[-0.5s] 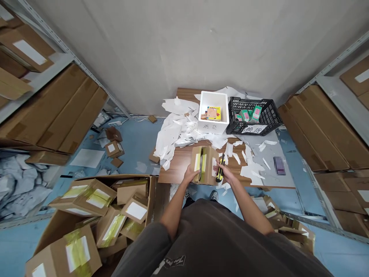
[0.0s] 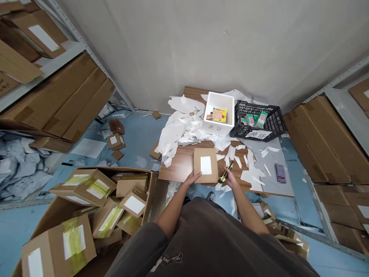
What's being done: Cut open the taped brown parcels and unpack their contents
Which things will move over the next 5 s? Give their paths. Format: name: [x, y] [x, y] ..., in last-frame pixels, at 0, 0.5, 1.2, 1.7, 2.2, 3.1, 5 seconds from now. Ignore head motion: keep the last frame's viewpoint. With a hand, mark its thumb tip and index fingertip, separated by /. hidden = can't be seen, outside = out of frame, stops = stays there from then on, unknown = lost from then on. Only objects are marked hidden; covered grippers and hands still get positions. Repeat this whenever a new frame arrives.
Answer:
brown cardboard parcel with yellow tape: [206, 165] [202, 158] [202, 159] [204, 158] [205, 159] [200, 161] [199, 164]
yellow and black utility knife: [225, 174] [212, 170] [206, 151] [201, 152] [213, 175] [221, 160] [222, 172]
left hand: [202, 172]/[200, 169] [200, 170]/[197, 167] [200, 169]/[198, 149] [200, 169]/[198, 149] [200, 168]/[198, 149] [206, 180]/[209, 166] [208, 180]/[211, 163]
right hand: [222, 166]/[220, 166] [210, 165]/[207, 162] [203, 152]/[204, 147] [200, 159]/[202, 148] [210, 179]/[210, 170] [215, 164]/[221, 155] [221, 173]/[222, 176]

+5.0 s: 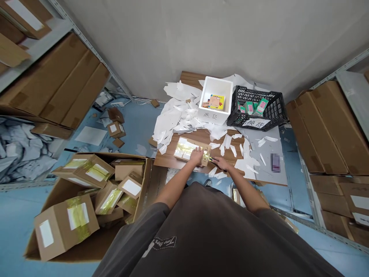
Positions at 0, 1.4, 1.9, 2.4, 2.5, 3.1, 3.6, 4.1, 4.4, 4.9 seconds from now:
yellow and black utility knife: [214, 160] [217, 159] [212, 151] [203, 152] [201, 153] [213, 139] [215, 153] [220, 164] [215, 160] [216, 155]
left hand: [200, 167]/[204, 150] [202, 154]/[200, 143] [184, 153]/[181, 144] [176, 159]/[180, 149] [177, 160]/[186, 153] [201, 164]/[201, 150] [201, 162]/[201, 147] [200, 155]/[200, 140] [200, 153]/[199, 139] [199, 149]/[199, 142]
right hand: [213, 161]/[214, 163] [218, 161]/[218, 159] [204, 149]/[209, 151] unknown

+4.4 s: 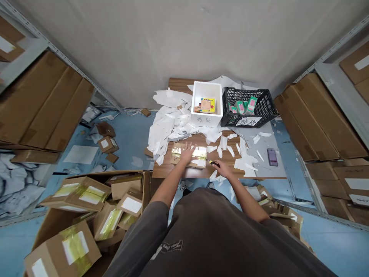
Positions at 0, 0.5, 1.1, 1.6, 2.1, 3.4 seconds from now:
brown cardboard parcel with yellow tape: [189, 155] [191, 156] [189, 155] [191, 157] [177, 155] [175, 160]
yellow and black utility knife: [214, 164] [214, 159] [232, 168] [232, 165] stops
left hand: [199, 159]/[196, 145] [197, 155]/[195, 148] [195, 154]/[193, 147] [197, 155]/[193, 147] [175, 163]/[169, 158] [178, 176]/[175, 171]
right hand: [213, 164]/[212, 163] [214, 162]/[215, 159] [234, 164]/[233, 169] [205, 165]/[209, 161] unknown

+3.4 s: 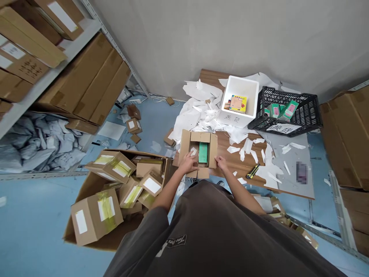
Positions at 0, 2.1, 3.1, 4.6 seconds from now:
brown cardboard parcel with yellow tape: [198, 153] hidden [190, 148] [190, 148]
green and pink product box: [203, 153] [200, 150] [237, 164] [232, 163]
right hand: [213, 155]/[216, 159] [199, 151]/[210, 135] [232, 168]/[236, 157] [250, 149]/[239, 150]

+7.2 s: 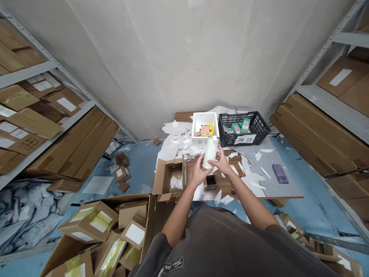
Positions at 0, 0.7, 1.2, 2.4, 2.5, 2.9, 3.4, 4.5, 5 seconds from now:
pale white tumbler: [210, 152] [210, 151] [211, 152] [210, 157] [212, 156] [213, 155] [215, 159] [213, 176] [211, 181]
left hand: [213, 168]/[205, 153] [213, 166]/[205, 149] [212, 168]/[202, 149] [216, 173]/[203, 154] [218, 175]/[204, 153] [219, 175]/[205, 153] [212, 169]/[202, 152] [215, 181]/[212, 171] [217, 186]/[213, 177]
right hand: [207, 161]/[216, 144] [207, 162]/[214, 143] [206, 163]/[216, 144] [207, 168]/[219, 147] [208, 169]/[218, 147] [208, 170]/[218, 147] [212, 173]/[220, 152] [217, 178]/[219, 181] [216, 179]/[218, 182]

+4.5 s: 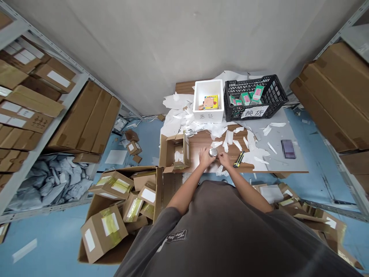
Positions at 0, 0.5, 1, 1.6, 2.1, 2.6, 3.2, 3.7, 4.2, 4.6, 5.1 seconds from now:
green and pink product box: [212, 157] [210, 157] [209, 156] [208, 153] [208, 147] [204, 142] [233, 102] [240, 91] [246, 81] [250, 84] [239, 94]
right hand: [217, 154]/[219, 157] [216, 155]/[218, 158] [216, 156]/[217, 158] [209, 159]/[212, 145] [208, 152]/[210, 145] [205, 149]/[205, 140] [229, 113]/[235, 105] unknown

